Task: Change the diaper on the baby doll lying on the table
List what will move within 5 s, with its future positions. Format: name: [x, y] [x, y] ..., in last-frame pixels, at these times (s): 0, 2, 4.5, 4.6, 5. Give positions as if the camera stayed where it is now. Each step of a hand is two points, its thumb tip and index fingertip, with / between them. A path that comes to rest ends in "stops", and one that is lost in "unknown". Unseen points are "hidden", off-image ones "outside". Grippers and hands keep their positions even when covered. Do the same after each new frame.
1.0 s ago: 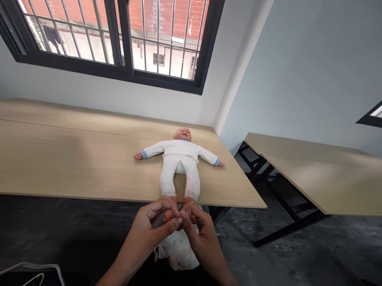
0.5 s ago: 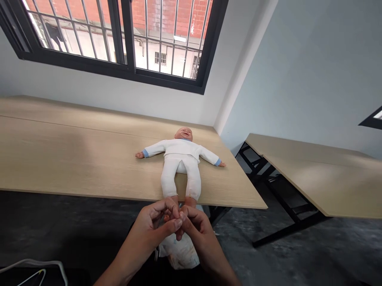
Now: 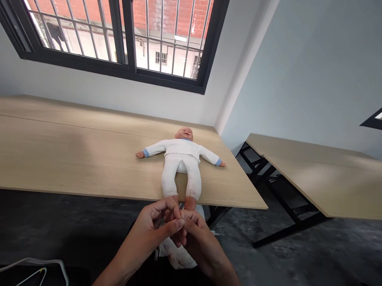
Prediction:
white printed diaper: [178, 253] [202, 204] [177, 222] [177, 230] [182, 232]
left hand: [188, 218]/[177, 225] [190, 216]/[199, 202] [161, 205]/[164, 206] [171, 202]/[176, 202] [182, 207]/[186, 202]
right hand: [181, 214]/[184, 242] [214, 159]/[210, 167] [233, 212]/[229, 212] [217, 227]/[215, 226] [185, 223]/[186, 192]

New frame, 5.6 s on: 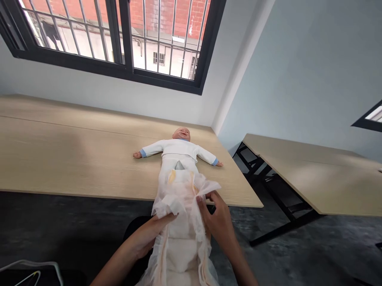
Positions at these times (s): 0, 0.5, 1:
left hand: [180, 213]/[183, 211] [176, 199]/[191, 205] [161, 191]/[186, 201]
right hand: [200, 197]/[202, 203] [183, 197]/[187, 183] [194, 204]/[195, 205]

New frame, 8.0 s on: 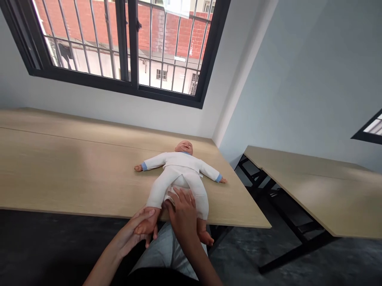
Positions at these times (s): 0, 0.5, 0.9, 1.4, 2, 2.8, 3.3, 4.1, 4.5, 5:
white printed diaper: [178, 193] [175, 202] [183, 183] [184, 186] [183, 182] [183, 184] [181, 186] stops
right hand: [171, 205]/[168, 195] [175, 219]/[164, 210] [180, 161]/[182, 165] [176, 166]/[182, 171] [210, 162]/[207, 166] [194, 171]/[197, 165] [193, 171]/[198, 171] [203, 187]/[205, 186] [206, 181]/[208, 180] [203, 176]/[208, 176]

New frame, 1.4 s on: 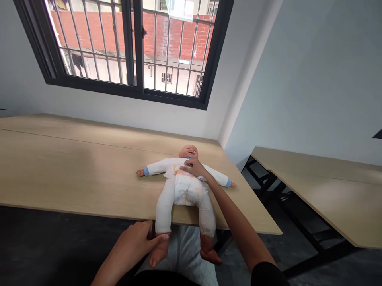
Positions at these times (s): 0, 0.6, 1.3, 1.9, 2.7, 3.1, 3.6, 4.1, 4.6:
left hand: [168, 232]/[157, 236] [206, 182]/[207, 175] [184, 168]/[177, 169] [176, 172]/[173, 170] [204, 192]/[204, 183] [203, 192]/[204, 180] [203, 193]/[203, 177] [196, 186]/[198, 175] [190, 188]/[192, 179]
right hand: [180, 167]/[186, 172] [214, 163]/[212, 167] [198, 173]/[201, 166] [197, 172]/[202, 172] [208, 188]/[210, 187] [211, 183]/[213, 182] [207, 178]/[212, 177] [199, 181]/[197, 174] [189, 189]/[187, 177]

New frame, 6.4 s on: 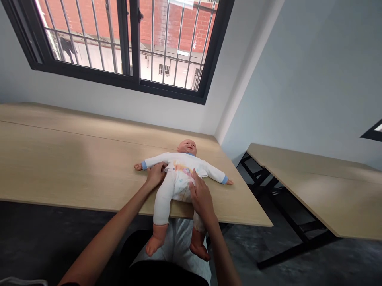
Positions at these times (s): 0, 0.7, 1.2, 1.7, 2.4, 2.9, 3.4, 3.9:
left hand: [167, 172]/[167, 171] [165, 168]/[165, 163] [156, 160]/[152, 156] [184, 169]/[182, 167] [187, 185]/[187, 178] [184, 186]/[188, 178] [182, 191]/[185, 179] [178, 200]/[180, 180]
right hand: [191, 184]/[192, 171] [180, 178]/[179, 168] [163, 179]/[167, 171] [170, 176]/[186, 155] [197, 180]/[192, 174] [190, 185]/[189, 176] [185, 192]/[189, 177] [186, 207]/[196, 187]

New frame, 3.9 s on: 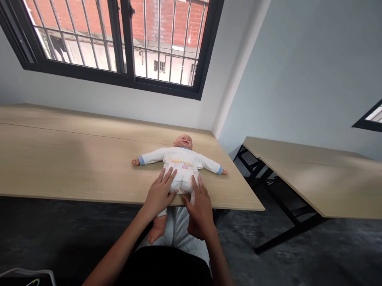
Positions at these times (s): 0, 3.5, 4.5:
baby doll in white outfit: [182, 165] [217, 199] [202, 196]
white printed diaper: [182, 176] [198, 215] [187, 216]
left hand: [176, 189]/[177, 171] [195, 233]/[194, 208] [171, 212]/[174, 202]
right hand: [184, 195]/[192, 177] [246, 203]/[251, 193] [226, 200]/[231, 192]

